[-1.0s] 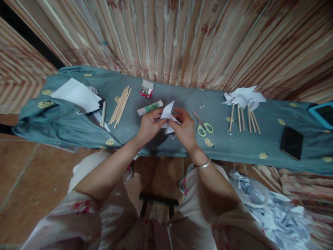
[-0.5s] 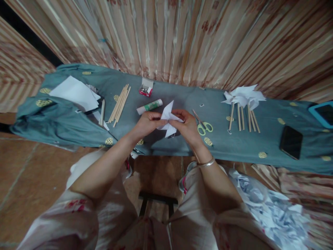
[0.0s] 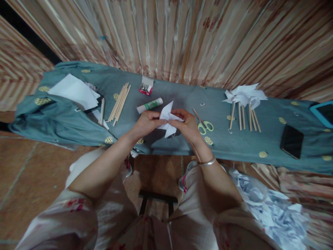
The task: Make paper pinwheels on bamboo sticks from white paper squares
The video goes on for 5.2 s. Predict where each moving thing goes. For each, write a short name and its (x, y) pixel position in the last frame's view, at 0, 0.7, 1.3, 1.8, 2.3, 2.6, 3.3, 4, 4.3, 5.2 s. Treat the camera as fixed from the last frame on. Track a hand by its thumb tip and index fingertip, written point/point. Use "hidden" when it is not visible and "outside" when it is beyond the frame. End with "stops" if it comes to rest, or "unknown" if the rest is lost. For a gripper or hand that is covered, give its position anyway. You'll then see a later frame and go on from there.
white paper pinwheel: (168, 119) (165, 113) (157, 109) (140, 104) (113, 86) (109, 79) (92, 74) (99, 74) (117, 79) (165, 103)
small metal thumbtack: hidden hidden hidden hidden hidden hidden hidden hidden (162, 108) (182, 124)
left hand: (168, 123)/(168, 120) (164, 115)/(164, 113) (155, 111)/(156, 110) (140, 108)/(140, 106) (114, 91)/(111, 92) (112, 83)/(110, 83) (94, 77)/(93, 78) (101, 78)/(101, 78) (118, 84)/(118, 84) (164, 106)/(164, 104)
right hand: (168, 121)/(169, 114) (177, 110)/(174, 107) (176, 106)/(172, 107) (175, 106)/(172, 107) (170, 109)/(171, 108) (166, 105)/(166, 108) (144, 91)/(145, 90) (146, 82)/(146, 86) (161, 104)/(162, 110) (183, 126)/(181, 124)

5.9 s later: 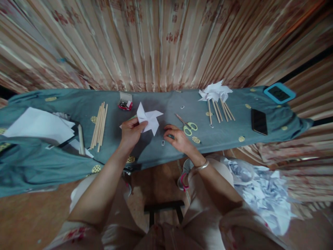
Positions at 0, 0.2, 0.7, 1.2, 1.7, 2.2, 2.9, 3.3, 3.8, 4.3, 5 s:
white paper pinwheel: (149, 119) (150, 118) (154, 120) (153, 119) (151, 119) (152, 121) (159, 128) stops
left hand: (148, 122)/(147, 119) (149, 122)/(148, 120) (153, 124)/(152, 123) (152, 123)/(151, 121) (152, 122)/(150, 119) (153, 125)/(150, 121) (158, 133)/(158, 131) (160, 135)/(159, 134) stops

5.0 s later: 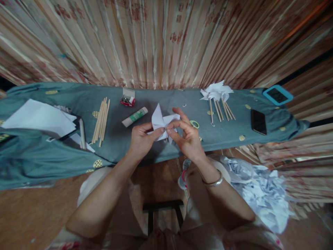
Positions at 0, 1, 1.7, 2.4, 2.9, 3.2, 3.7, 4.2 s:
right hand: (167, 131)/(167, 131) (166, 130)/(167, 131) (167, 130)/(168, 131) (163, 129)/(166, 126) (164, 129)/(172, 113) (163, 129)/(171, 114) (164, 129)/(168, 117) (163, 128)/(168, 116)

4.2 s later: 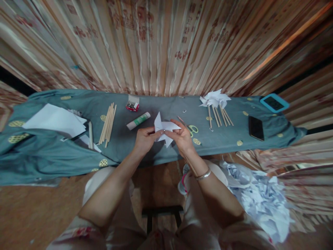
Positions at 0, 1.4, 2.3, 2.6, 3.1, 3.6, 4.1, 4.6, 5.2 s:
white paper pinwheel: (165, 129) (165, 131) (164, 130) (163, 130) (159, 132) (153, 134) (147, 136) (141, 135) (142, 135)
small metal thumbtack: (164, 131) (164, 131) (164, 131) (162, 132) (158, 133) (152, 135) (146, 137) (141, 137) (143, 134)
left hand: (166, 131)/(163, 132) (166, 132)/(162, 134) (164, 132)/(160, 132) (163, 133)/(160, 134) (160, 134)/(157, 133) (154, 136)/(152, 134) (147, 138)/(146, 136) (143, 138)/(141, 135) (116, 126)/(121, 127)
right hand: (164, 131)/(169, 121) (164, 132)/(169, 123) (164, 131)/(169, 123) (161, 132)/(166, 124) (157, 133)/(162, 126) (151, 137)/(154, 129) (144, 139)/(146, 134) (139, 137)/(140, 133) (143, 136)/(144, 130)

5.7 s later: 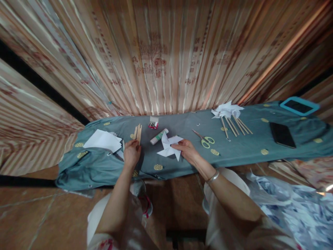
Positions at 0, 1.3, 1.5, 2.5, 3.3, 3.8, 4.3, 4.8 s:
white paper pinwheel: (170, 146) (191, 145) (192, 147) (183, 179) (186, 176) (189, 172) (190, 169) (192, 169)
small metal thumbtack: (171, 145) (191, 145) (192, 146) (183, 178) (187, 175) hidden hidden hidden
bamboo stick: (139, 137) (143, 135) (147, 138) (179, 182) (179, 179) (187, 179) (189, 176) (191, 179)
left hand: (139, 147)/(141, 145) (137, 146)/(137, 146) (143, 150)/(143, 151) (184, 192)/(178, 189) (185, 174)/(183, 174) (193, 175)/(191, 177) (194, 173)/(193, 182) (195, 179)/(195, 182)
right hand: (171, 147)/(171, 142) (193, 146)/(191, 143) (194, 148)/(192, 144) (185, 180)/(173, 163) (188, 177)/(179, 163) (193, 170)/(188, 161) (197, 167)/(193, 159) (200, 166)/(195, 157)

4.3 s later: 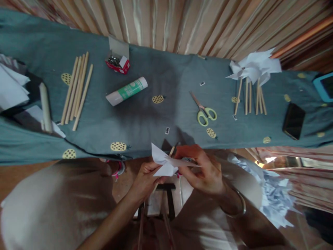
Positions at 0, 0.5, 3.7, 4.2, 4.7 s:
white paper pinwheel: (168, 162) (171, 162) (164, 149) (164, 145) (162, 143)
bamboo stick: (164, 169) (165, 173) (157, 185) (161, 185) (166, 182)
left hand: (171, 168)/(167, 176) (171, 174)/(171, 176) (168, 169)/(166, 166) (171, 168)/(169, 166) (172, 165)/(170, 163)

